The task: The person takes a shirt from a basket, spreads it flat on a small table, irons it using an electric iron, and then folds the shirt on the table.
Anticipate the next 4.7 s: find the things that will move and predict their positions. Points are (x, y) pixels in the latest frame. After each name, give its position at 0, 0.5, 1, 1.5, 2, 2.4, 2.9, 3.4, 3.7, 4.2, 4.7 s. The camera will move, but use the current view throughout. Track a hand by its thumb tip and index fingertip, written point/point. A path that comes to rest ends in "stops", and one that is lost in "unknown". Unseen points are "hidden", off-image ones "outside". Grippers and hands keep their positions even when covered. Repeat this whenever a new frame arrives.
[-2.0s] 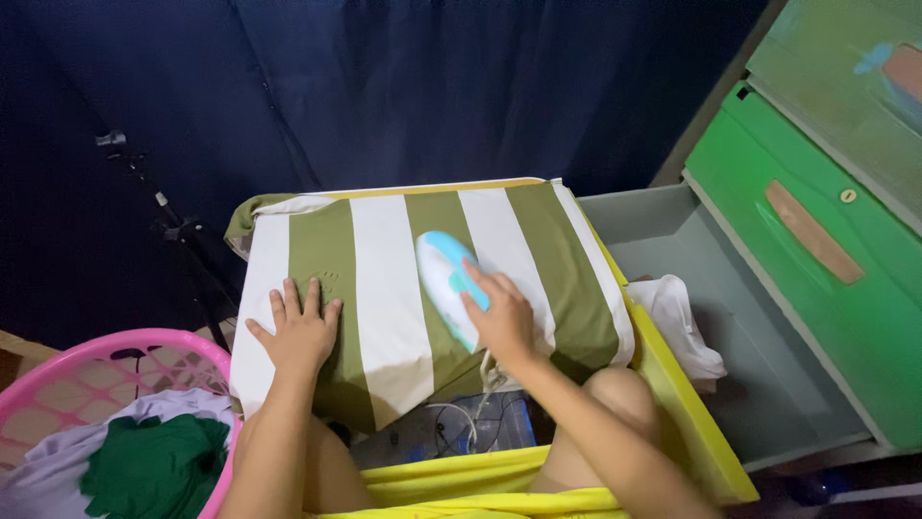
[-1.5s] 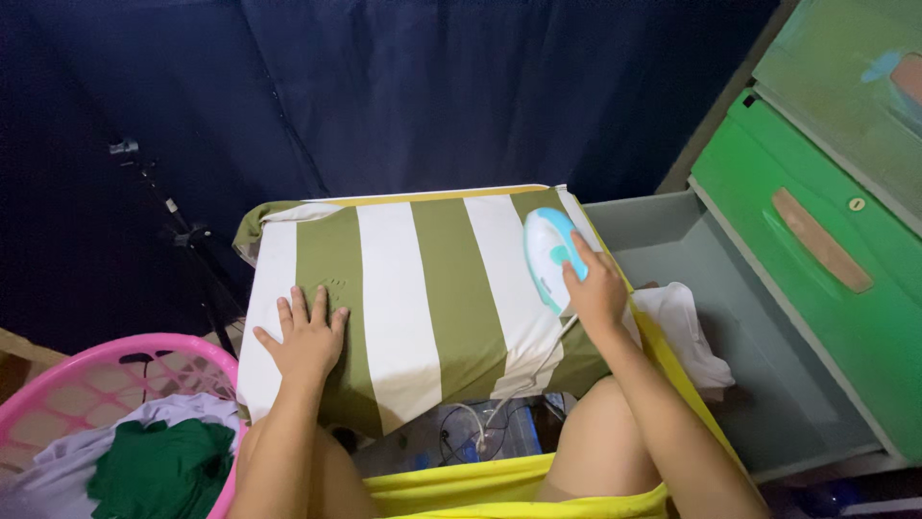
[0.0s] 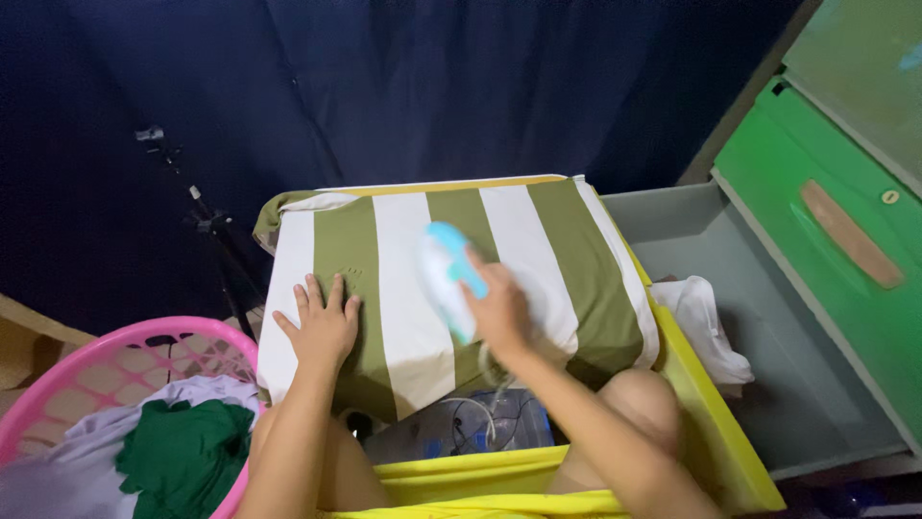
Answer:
white and light blue electric iron: (454, 280) (385, 269) (390, 271) (499, 229) (415, 290) (519, 269) (490, 286) (518, 237) (554, 232) (483, 261) (532, 260)
left hand: (354, 301)/(336, 277) (352, 303)/(337, 276) (353, 301)/(339, 275) (352, 300)/(339, 275) (355, 299)/(341, 274) (357, 298)/(342, 274) (355, 298)/(340, 274) (357, 300)/(342, 275) (356, 299)/(341, 276) (495, 256)/(480, 247) (545, 258)/(517, 236)
right hand: (463, 288)/(469, 249) (394, 285)/(400, 227) (393, 290)/(396, 234) (500, 238)/(511, 200) (427, 300)/(427, 265) (531, 281)/(535, 243) (504, 294)/(507, 261) (523, 244)/(527, 210) (558, 239)/(569, 204) (507, 272)/(548, 238) (583, 248)/(588, 228)

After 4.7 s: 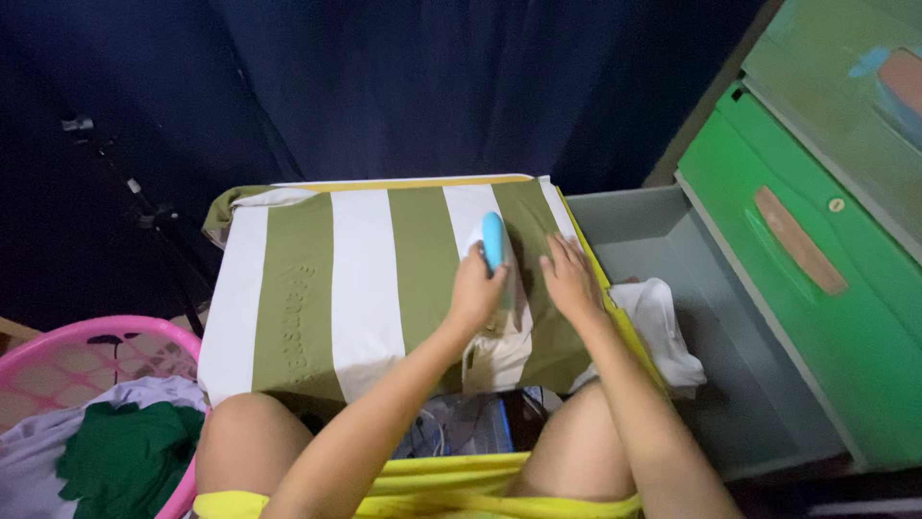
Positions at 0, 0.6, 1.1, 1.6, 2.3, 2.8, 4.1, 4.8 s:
white and light blue electric iron: (493, 267) (402, 266) (417, 271) (441, 274) (408, 274) (392, 253) (327, 300) (227, 279)
left hand: (504, 265)/(478, 241) (402, 257)/(381, 231) (417, 261)/(402, 240) (458, 270)/(439, 237) (410, 260)/(391, 236) (393, 242)/(379, 218) (318, 289)/(300, 259) (213, 258)/(185, 237)
right hand: (546, 255)/(552, 233) (556, 270)/(559, 246) (519, 269)/(517, 243) (538, 272)/(535, 250) (525, 267)/(528, 249) (514, 281)/(511, 256) (496, 294)/(494, 267) (524, 286)/(523, 261)

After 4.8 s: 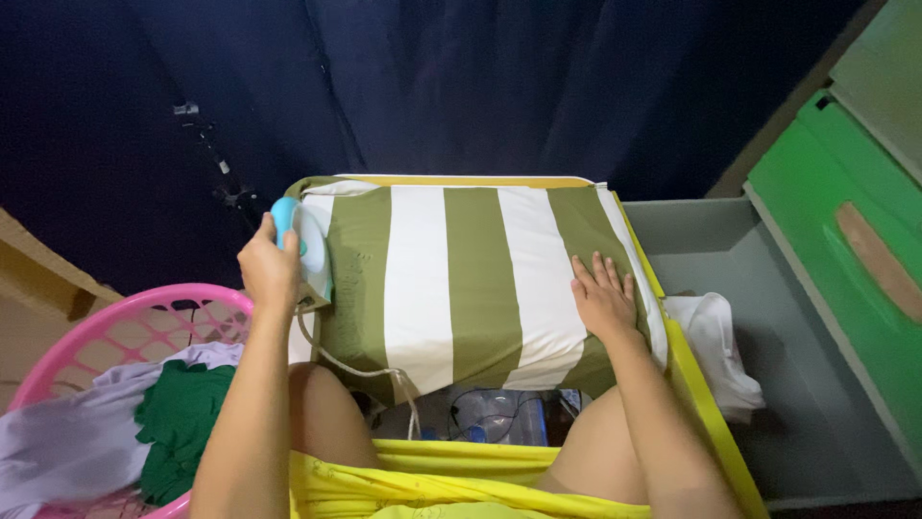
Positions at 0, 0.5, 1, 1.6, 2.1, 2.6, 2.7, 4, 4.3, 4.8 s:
white and light blue electric iron: (301, 252) (429, 269) (355, 269) (451, 259) (447, 277) (505, 264) (563, 261) (478, 281) (554, 274) (520, 284)
left hand: (291, 232)/(268, 212) (428, 253)/(412, 227) (348, 254)/(329, 231) (447, 244)/(453, 235) (381, 276)/(364, 246) (371, 287)/(356, 257) stops
right hand: (574, 283)/(575, 258) (579, 286)/(587, 260) (578, 282)/(585, 256) (459, 270)/(473, 230) (448, 291)/(462, 248) (517, 278)/(526, 233) (568, 276)/(584, 232) (487, 292)/(493, 255) (560, 287)/(577, 250) (520, 298)/(542, 258)

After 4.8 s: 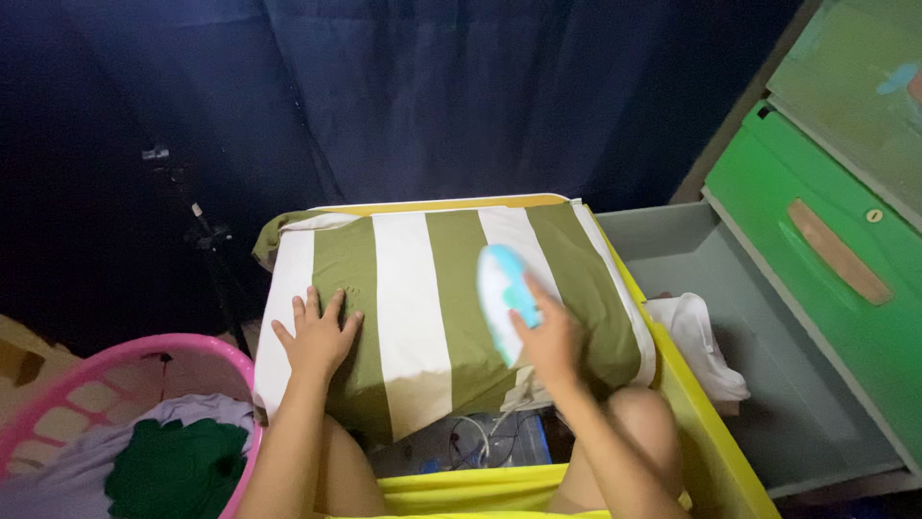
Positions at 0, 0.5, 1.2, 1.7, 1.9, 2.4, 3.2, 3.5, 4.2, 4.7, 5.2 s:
white and light blue electric iron: (509, 301) (462, 274) (508, 284) (499, 302) (560, 283) (447, 303) (577, 244) (549, 258) (567, 280) (479, 280) (516, 250)
right hand: (510, 315)/(528, 274) (472, 283)/(477, 246) (509, 291)/(525, 254) (514, 313)/(519, 274) (562, 299)/(577, 260) (460, 312)/(465, 273) (581, 251)/(594, 220) (551, 266)/(568, 232) (579, 295)/(587, 258) (492, 289)/(498, 253) (527, 258)/(534, 225)

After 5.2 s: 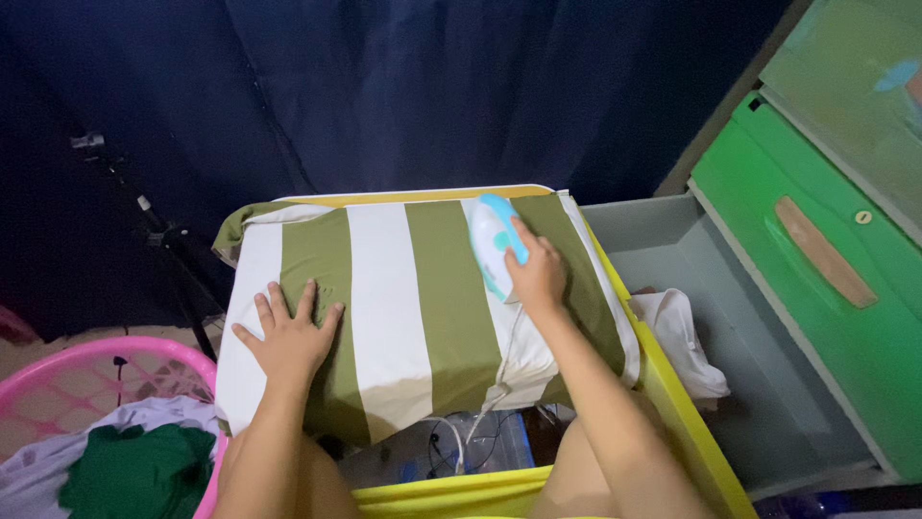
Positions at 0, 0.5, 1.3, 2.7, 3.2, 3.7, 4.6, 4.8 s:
white and light blue electric iron: (497, 245) (532, 238) (569, 238) (574, 269) (502, 285) (458, 285) (516, 276) (423, 299)
right hand: (508, 253)/(516, 219) (542, 244)/(550, 209) (576, 243)/(589, 210) (587, 282)/(597, 246) (515, 295)/(526, 254) (474, 299)/(474, 259) (524, 287)/(537, 248) (439, 308)/(437, 269)

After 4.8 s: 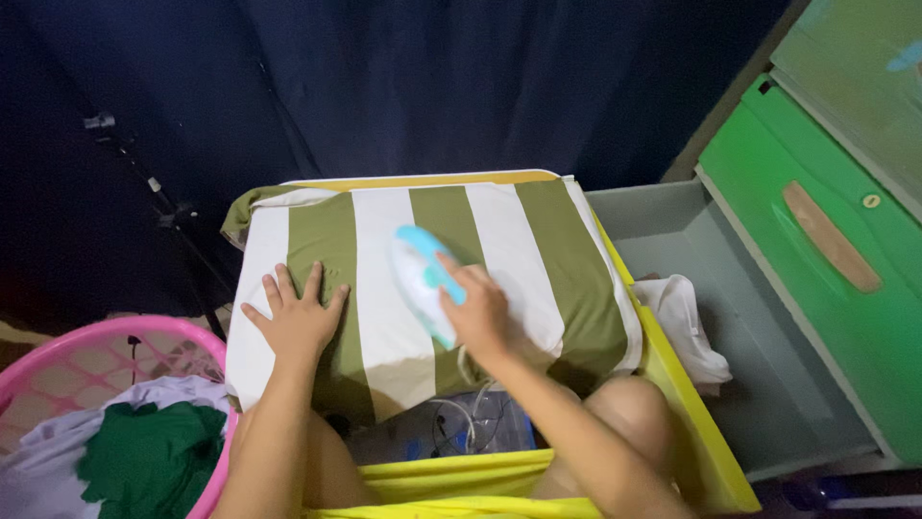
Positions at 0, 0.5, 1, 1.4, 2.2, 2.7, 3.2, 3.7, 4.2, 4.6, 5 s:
white and light blue electric iron: (428, 281) (479, 229) (546, 241) (438, 296) (509, 273) (445, 261) (547, 249) (419, 285) (379, 261) (390, 243) (482, 233)
right hand: (444, 290)/(442, 251) (487, 239)/(490, 201) (554, 245)/(568, 211) (449, 308)/(448, 269) (520, 283)/(535, 244) (454, 273)/(456, 235) (555, 259)/(565, 223) (441, 287)/(438, 251) (400, 261)/(388, 231) (400, 249)/(395, 214) (487, 239)/(496, 206)

